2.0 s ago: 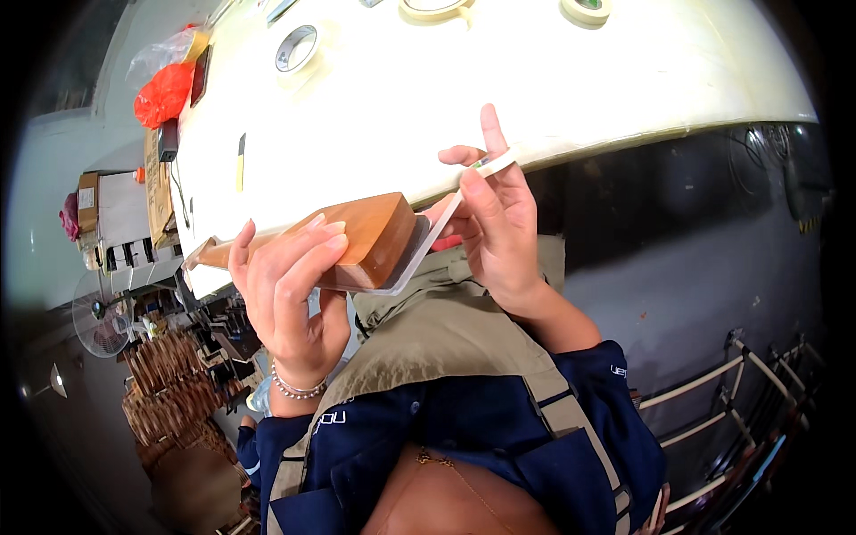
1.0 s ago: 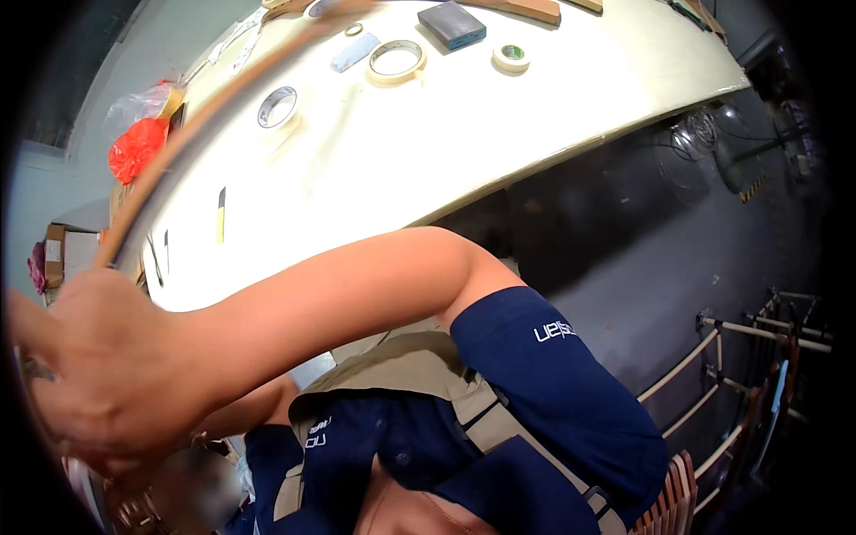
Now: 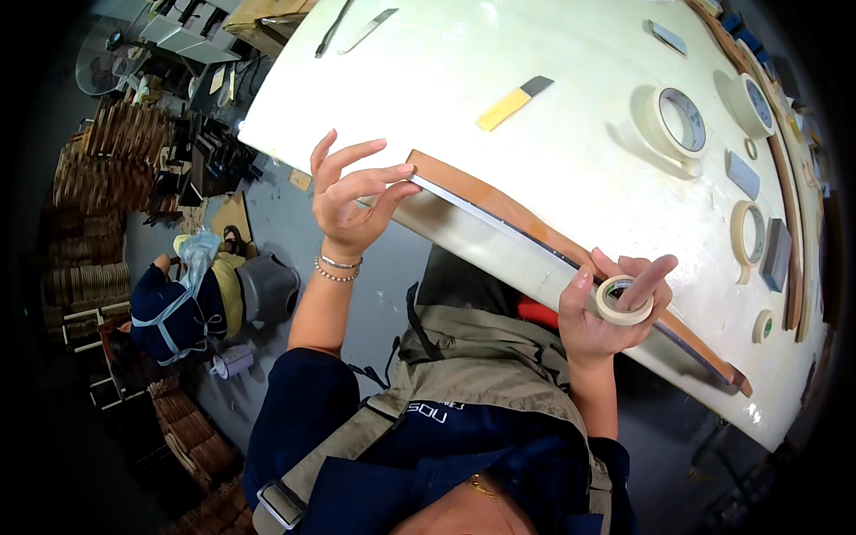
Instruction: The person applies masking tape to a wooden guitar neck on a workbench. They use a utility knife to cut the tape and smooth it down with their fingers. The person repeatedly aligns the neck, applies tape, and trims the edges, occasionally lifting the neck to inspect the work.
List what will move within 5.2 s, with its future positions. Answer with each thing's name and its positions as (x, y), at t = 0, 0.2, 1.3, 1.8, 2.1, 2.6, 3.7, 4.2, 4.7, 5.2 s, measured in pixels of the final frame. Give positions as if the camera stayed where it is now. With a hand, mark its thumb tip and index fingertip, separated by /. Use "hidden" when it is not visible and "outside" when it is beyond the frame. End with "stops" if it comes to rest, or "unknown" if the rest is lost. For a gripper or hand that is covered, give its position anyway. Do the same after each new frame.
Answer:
guitar neck with fully taped fretboard: (548, 241) (565, 255) (596, 278) (630, 301) (647, 315) (673, 333) (648, 305) (630, 279) (643, 288) (643, 288)
small narrow masking tape roll: (623, 300) (691, 397) (749, 406) (747, 407) (747, 407) (749, 405) (739, 392) (723, 363) (725, 366) (627, 480)
yellow-handled knife: (515, 103) (515, 103) (515, 103) (515, 103) (515, 103) (515, 103) (515, 103) (524, 83) (643, 327) (641, 322)
left hand: (415, 184)/(376, 176) (412, 180)/(379, 176) (447, 212)/(457, 206) (524, 259)/(540, 252) (548, 275)/(575, 277) (631, 331)/(647, 323) (674, 355)/(710, 354) (533, 96)/(516, 86) (650, 334)/(669, 282) (653, 332)/(669, 282)
right hand: (586, 267)/(669, 246) (670, 413)/(750, 365) (746, 394)/(766, 394) (742, 394)/(765, 396) (740, 394)/(764, 397) (736, 387)/(765, 396) (713, 365)/(755, 374) (686, 319)/(740, 323) (687, 318)/(738, 320) (622, 444)/(635, 445)

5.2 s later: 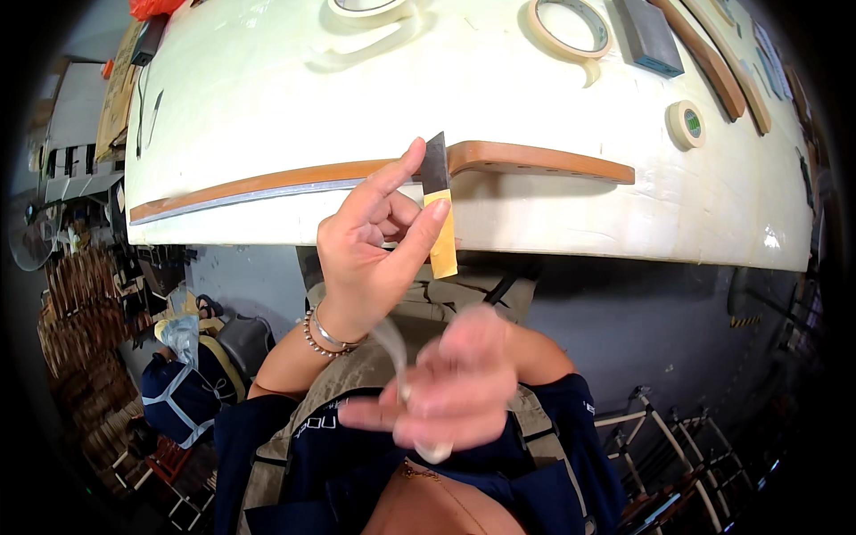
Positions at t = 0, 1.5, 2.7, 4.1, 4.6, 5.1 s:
guitar neck with fully taped fretboard: (361, 174) (302, 175) outside outside stops
small narrow masking tape roll: (428, 428) (675, 192) hidden hidden hidden hidden
yellow-handled knife: (439, 206) (211, 115) (211, 115) hidden hidden hidden
left hand: (438, 211)/(415, 144) (302, 197)/(292, 152) (232, 29)/outside (191, 317)/(178, 316) (294, 360)/(308, 367) (237, 350)/(248, 356)
right hand: (398, 374)/(400, 374) (520, 159)/(519, 141) outside (183, 216)/(146, 200) (194, 207)/(157, 191) (203, 207)/(170, 188)

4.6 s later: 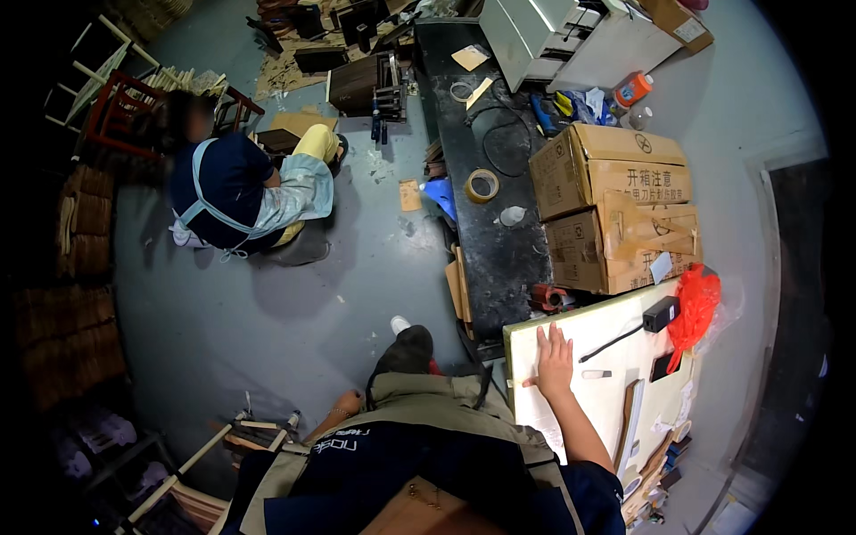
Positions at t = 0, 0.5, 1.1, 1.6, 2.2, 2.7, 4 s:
left hand: (366, 393)/(357, 396) (349, 329)/(340, 332) (426, 54)/(423, 54) outside outside outside (392, 253)/(390, 252)
right hand: (525, 385)/(543, 328) (521, 384)/(539, 332) (486, 182)/(502, 179) (486, 136)/(500, 151) (457, 111)/(470, 127) (446, 127)/(460, 140) (341, 279)/(350, 265)

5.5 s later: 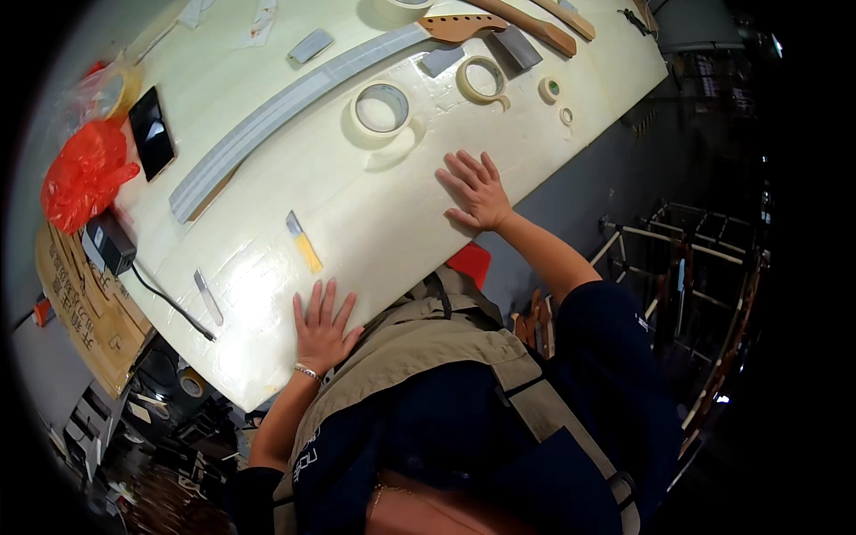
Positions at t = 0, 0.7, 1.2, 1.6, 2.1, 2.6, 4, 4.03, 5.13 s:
guitar neck with dark fretboard: (532, 23) (532, 23) (532, 23) outside (567, 99) (496, 355) (364, 276) stops
wide masking tape roll: (381, 112) (381, 112) (381, 112) (381, 112) (381, 112) (381, 112) (514, 196) (516, 198) (559, 152)
left hand: (360, 328)/(352, 294) (357, 331)/(338, 299) (350, 326)/(324, 295) (359, 329)/(332, 296) (481, 253)/(452, 189) (526, 369)/(501, 395) (461, 267)/(437, 247) (473, 267)/(440, 237) (257, 371)/(253, 368)
right hand: (448, 211)/(441, 171) (457, 216)/(446, 180) (545, 32)/(559, 8) (570, 16)/outside (574, 159)/(599, 137) (515, 287)/(515, 268) (494, 222)/(516, 154) (493, 224)/(520, 160) (534, 152)/(562, 116)

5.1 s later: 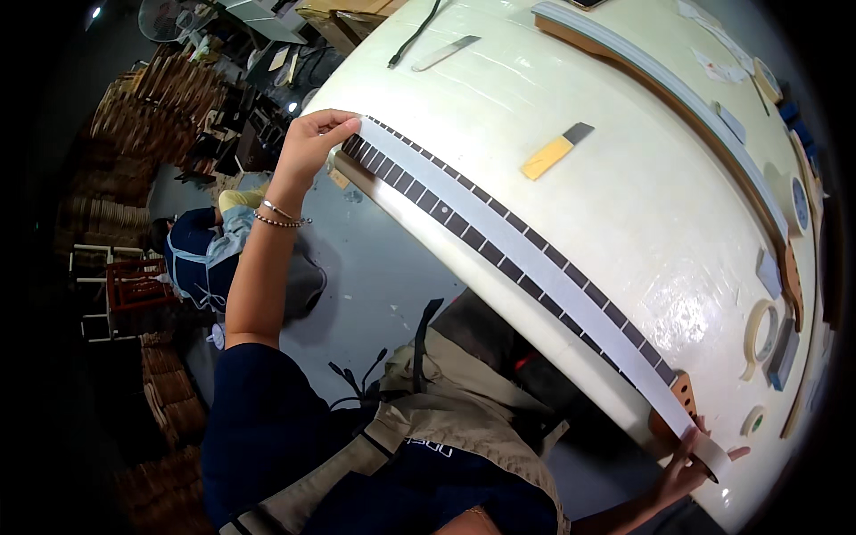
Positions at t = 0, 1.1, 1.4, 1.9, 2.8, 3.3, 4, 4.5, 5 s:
wide masking tape roll: (709, 457) (719, 455) (712, 462) (709, 445) (700, 446) (701, 439) (700, 427) (699, 441) (659, 479)
yellow-handled knife: (556, 151) (556, 151) (556, 151) (556, 151) (556, 151) (578, 225) (593, 321) (626, 379) (633, 361)
left hand: (357, 123)/(359, 121) (350, 130)/(339, 105) (373, 167)/(372, 113) (378, 167)/(379, 115) (633, 431)/(671, 370) (609, 204)/(599, 173) (609, 346)/(619, 286) (638, 401)/(663, 352) (642, 396)/(662, 352)
right hand: (699, 432)/(741, 438) (702, 437)/(739, 440) (702, 433)/(735, 436) (694, 412)/(744, 439) (690, 407)/(703, 406) (696, 396)/(700, 387) (692, 397)/(691, 379) (685, 403)/(709, 391) (646, 442)/(669, 428)

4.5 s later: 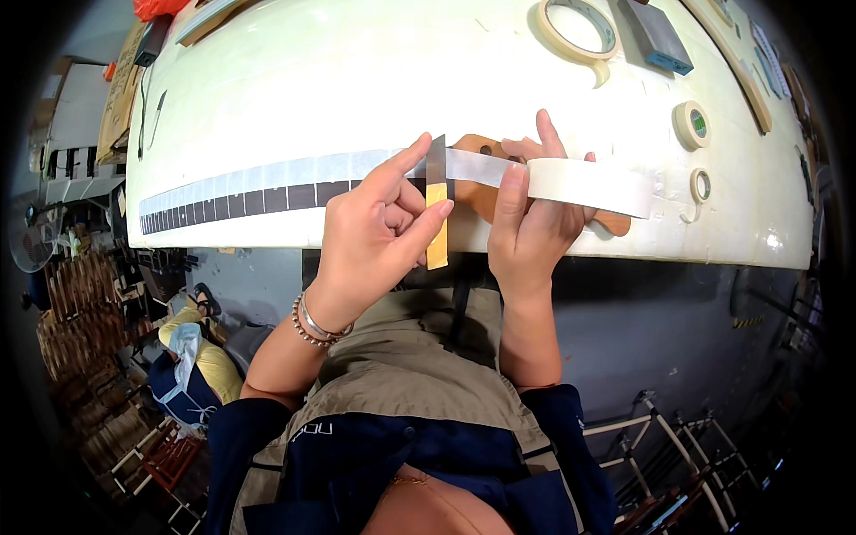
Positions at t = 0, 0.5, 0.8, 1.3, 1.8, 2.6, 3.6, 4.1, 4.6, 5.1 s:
wide masking tape roll: (588, 187) (543, 276) (572, 198) (511, 195) (657, 185) (648, 188) (601, 189) (580, 188) (573, 178) (567, 187)
yellow-handled knife: (436, 202) (437, 181) (319, 87) (268, 103) (268, 103) (268, 103) (268, 103) (268, 103) (268, 103) (272, 91)
left hand: (442, 210)/(422, 144) (444, 203)/(427, 145) (340, 107)/(310, 53) (301, 219)/(293, 220) (149, 212)/(152, 215) (152, 214)/(138, 207) (199, 251)/(162, 207) (448, 257)/(398, 162) (448, 232)/(452, 172) (274, 88)/(253, 109)
right hand: (509, 164)/(535, 126) (465, 244)/(465, 204) (507, 193)/(597, 145) (535, 234)/(568, 148) (604, 164)/(649, 132) (593, 169)/(666, 137) (529, 167)/(640, 138) (520, 163)/(621, 123) (495, 189)/(532, 132) (482, 204)/(534, 129)

